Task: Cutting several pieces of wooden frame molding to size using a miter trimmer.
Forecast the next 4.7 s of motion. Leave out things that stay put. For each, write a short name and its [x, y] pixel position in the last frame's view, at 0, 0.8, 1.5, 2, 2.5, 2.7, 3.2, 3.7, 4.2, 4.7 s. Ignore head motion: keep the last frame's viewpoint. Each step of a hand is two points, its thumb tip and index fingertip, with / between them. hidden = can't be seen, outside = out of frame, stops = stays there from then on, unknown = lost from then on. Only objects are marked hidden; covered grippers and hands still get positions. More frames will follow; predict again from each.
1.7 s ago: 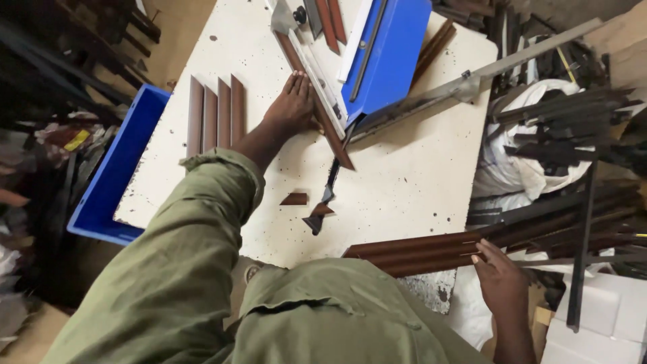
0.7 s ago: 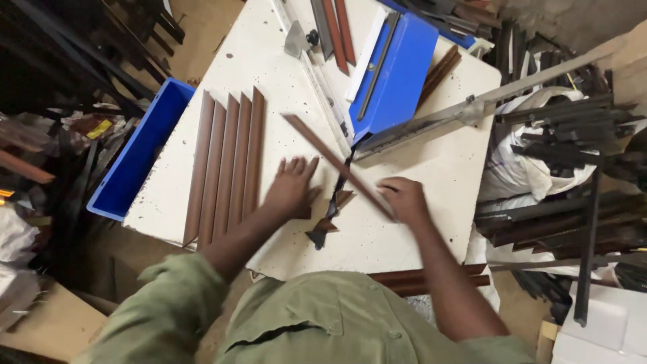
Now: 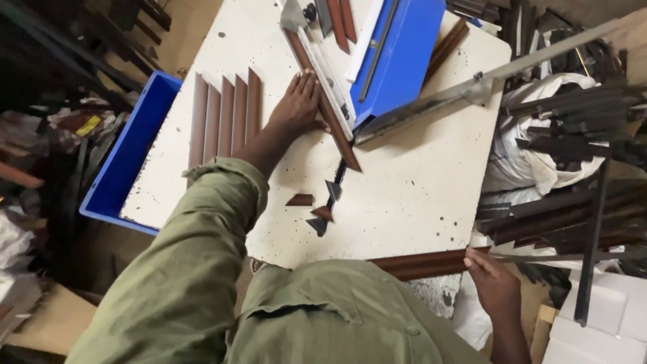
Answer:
short brown molding piece: [322, 99] [271, 129] [255, 127] stops
short brown molding piece: [423, 260] [423, 247] [315, 134] [324, 97] [303, 98] [270, 122] [207, 134] stops
short brown molding piece: [427, 271] [427, 271] [427, 271] [427, 271] [426, 262] [422, 242] [300, 141] [310, 105] [300, 111] [229, 166]
left hand: [330, 134]/[316, 78] [282, 151]/[284, 123] [315, 132]/[315, 111] [327, 125]/[315, 75] [318, 107]/[313, 79] [282, 133]/[284, 115] [311, 148]/[302, 122] [314, 128]/[303, 79] [311, 125]/[298, 78] [248, 183]/[257, 155]
right hand: [468, 260]/[472, 251] [470, 248]/[468, 231] [441, 254]/[445, 245] [481, 269]/[485, 262] [468, 259]/[460, 242] [470, 254]/[468, 236] [372, 210]/[374, 196] [444, 247]/[448, 236] [453, 254]/[459, 245] [431, 260]/[433, 251]

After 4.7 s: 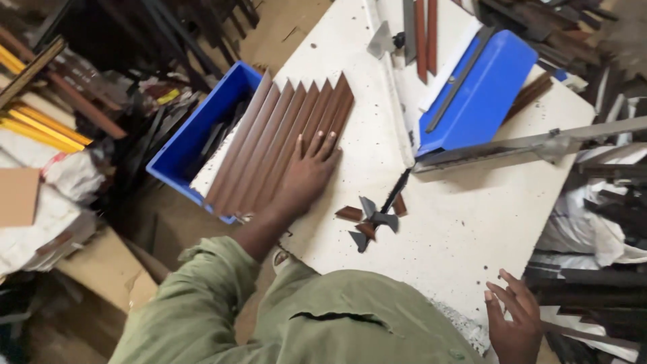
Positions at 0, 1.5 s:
left hand: [324, 168]/[340, 145] [211, 292]/[210, 273]
right hand: [488, 294]/[491, 286] [513, 283]/[532, 283]

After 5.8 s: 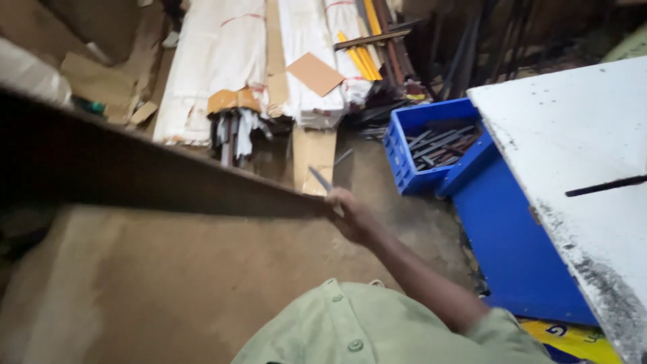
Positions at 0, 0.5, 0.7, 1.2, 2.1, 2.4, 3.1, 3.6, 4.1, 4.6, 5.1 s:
long brown molding strip: [172, 177] [347, 74] [345, 78] [329, 96] [502, 171] [500, 174] [505, 167] [476, 145] [452, 119] [467, 157] [499, 175]
right hand: [326, 216]/[328, 207] [397, 220]/[405, 216] [413, 234]/[424, 231] [498, 345]/[512, 337] [603, 222]/[646, 230] [613, 228]/outside [609, 231]/[636, 242] [624, 228]/outside [619, 234]/[639, 235] [559, 233]/[584, 224] [617, 255]/[640, 251]

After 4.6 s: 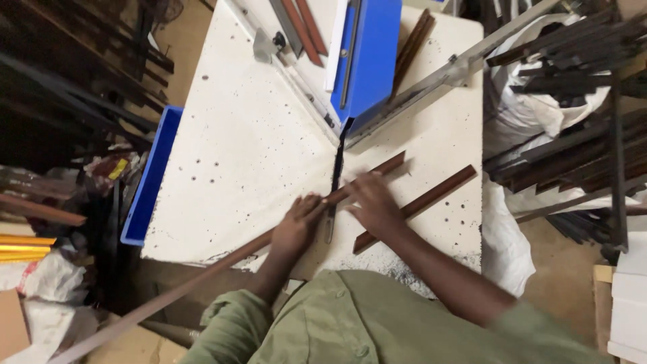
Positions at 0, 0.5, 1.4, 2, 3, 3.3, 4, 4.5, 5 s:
long brown molding strip: [233, 259] [268, 214] [235, 226] [226, 259] [261, 215] [239, 225] [201, 260] [269, 212] [266, 210]
short brown molding piece: hidden hidden [397, 119] [415, 203] [419, 208] stops
left hand: [306, 220]/[320, 199] [240, 241]/[242, 231] [254, 222]/[257, 211] [299, 217]/[304, 209] [253, 228]/[255, 214] [258, 221]/[259, 211] [275, 219]/[277, 213] [257, 227]/[261, 215] [251, 229]/[252, 217]
right hand: [351, 206]/[351, 180] [379, 145]/[383, 127] [385, 136]/[391, 115] [373, 211]/[381, 185] [382, 134]/[407, 100] [385, 131]/[412, 103] [385, 203]/[395, 183] [391, 133]/[400, 122] [407, 126]/[405, 118]

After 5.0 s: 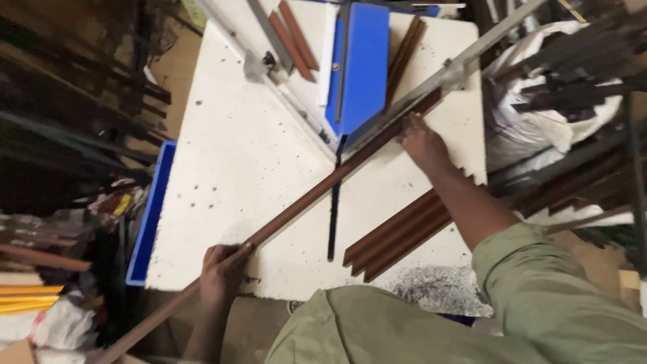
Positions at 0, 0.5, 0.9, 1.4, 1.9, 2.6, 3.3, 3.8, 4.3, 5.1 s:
long brown molding strip: [265, 233] [242, 246] [192, 289] [267, 243] [277, 223] [244, 246] [262, 264] [284, 218] [251, 236] [242, 265]
short brown molding piece: hidden [394, 131] [402, 201] [409, 223] stops
short brown molding piece: hidden hidden hidden hidden hidden [392, 134] [408, 213] stops
short brown molding piece: hidden hidden hidden hidden hidden hidden hidden hidden [392, 124] [401, 204]
left hand: [249, 254]/[250, 242] [249, 252]/[249, 243] [255, 249]/[254, 242] [289, 236]/[291, 226] [248, 255]/[251, 242] [251, 251]/[250, 243] [323, 226]/[326, 214] [245, 258]/[246, 247] [246, 251]/[247, 242] [296, 230]/[299, 219]
right hand: [407, 141]/[405, 133] [400, 139]/[408, 123] [393, 208]/[393, 188] [366, 181]/[367, 163] [398, 145]/[403, 140] [391, 142]/[398, 127] [352, 212]/[349, 189] [396, 145]/[395, 132] [400, 137]/[397, 126] [380, 203]/[382, 187]

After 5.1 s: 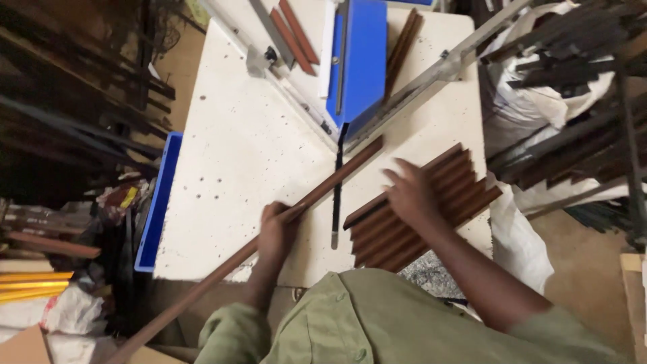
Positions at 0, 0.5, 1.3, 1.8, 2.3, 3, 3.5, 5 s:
long brown molding strip: [248, 251] [311, 192] [326, 169] [276, 213] [354, 155] [381, 127] [391, 118] [311, 147]
short brown molding piece: hidden hidden [395, 114] [406, 161] [407, 176] stops
left hand: [300, 216]/[303, 205] [279, 233]/[277, 222] [265, 228]/[266, 218] [267, 229]/[269, 221] [321, 197]/[322, 187] [245, 242]/[243, 236] [205, 243]/[209, 235] [320, 159]/[304, 138]
right hand: [383, 188]/[384, 173] [396, 129]/[404, 113] [390, 131]/[414, 110] [388, 179]/[394, 156] [367, 156]/[370, 142] [404, 127]/[405, 114] [380, 136]/[411, 113] [463, 211]/[463, 197]

